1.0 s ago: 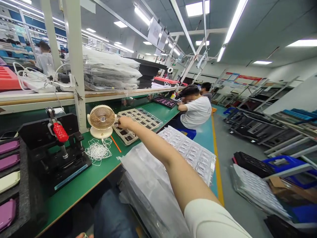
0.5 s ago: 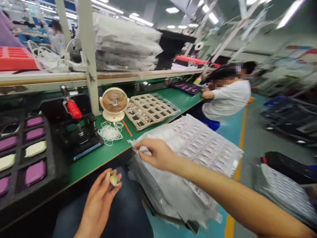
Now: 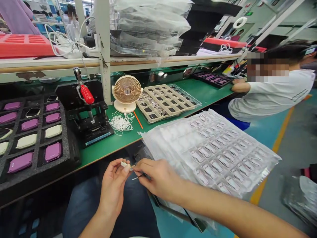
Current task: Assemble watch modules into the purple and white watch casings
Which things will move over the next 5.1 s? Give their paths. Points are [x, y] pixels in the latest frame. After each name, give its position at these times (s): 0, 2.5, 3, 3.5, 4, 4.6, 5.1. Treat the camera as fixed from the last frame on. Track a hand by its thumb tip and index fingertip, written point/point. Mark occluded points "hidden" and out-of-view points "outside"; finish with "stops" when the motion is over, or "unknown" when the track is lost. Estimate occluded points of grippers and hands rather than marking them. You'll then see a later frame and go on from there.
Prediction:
watch body with yellow-edged battery module: [126, 167] [149, 221] outside [123, 209] [116, 182] [113, 182] [109, 178]
white watch casing cover: hidden hidden outside [131, 194] [123, 182] [115, 181] [110, 176]
small dark screwdriver: [138, 177] hidden outside [182, 235] [140, 195] [128, 197] [124, 177]
left hand: [128, 165]/[123, 160] [153, 218]/[146, 202] outside [119, 209]/[130, 195] [116, 189]/[114, 171] [115, 191]/[112, 174] [107, 175]/[105, 168]
right hand: [141, 173]/[136, 173] [207, 202]/[210, 199] outside [131, 204]/[132, 193] [126, 193]/[126, 186] [121, 189]/[115, 183] [113, 183]/[113, 177]

